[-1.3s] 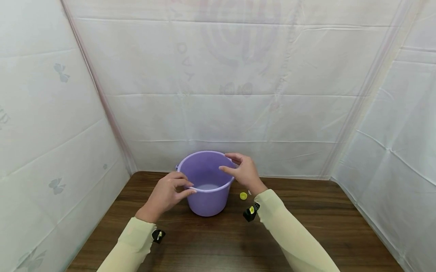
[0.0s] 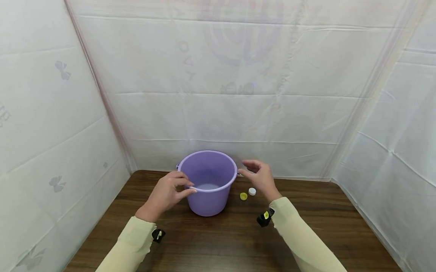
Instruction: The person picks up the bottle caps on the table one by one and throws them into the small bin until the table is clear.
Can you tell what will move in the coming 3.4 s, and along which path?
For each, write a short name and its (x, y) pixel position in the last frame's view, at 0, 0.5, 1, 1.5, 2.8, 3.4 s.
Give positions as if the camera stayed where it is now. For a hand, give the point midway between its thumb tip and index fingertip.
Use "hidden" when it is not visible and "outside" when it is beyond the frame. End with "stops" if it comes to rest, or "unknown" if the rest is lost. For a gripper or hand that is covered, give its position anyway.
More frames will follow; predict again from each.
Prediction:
right hand: (235, 167) (242, 176) (245, 185) (247, 189) stops

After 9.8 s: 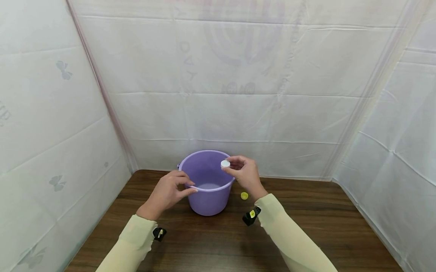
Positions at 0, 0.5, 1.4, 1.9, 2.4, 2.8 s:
right hand: (218, 165) (220, 160) (237, 168) (241, 177) (240, 186) (240, 191)

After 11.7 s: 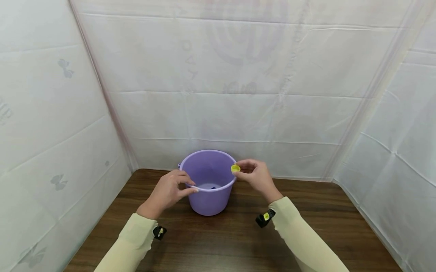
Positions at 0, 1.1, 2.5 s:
yellow bottle cap: (236, 168) (223, 166) hidden
right hand: (228, 170) (216, 168) (220, 160)

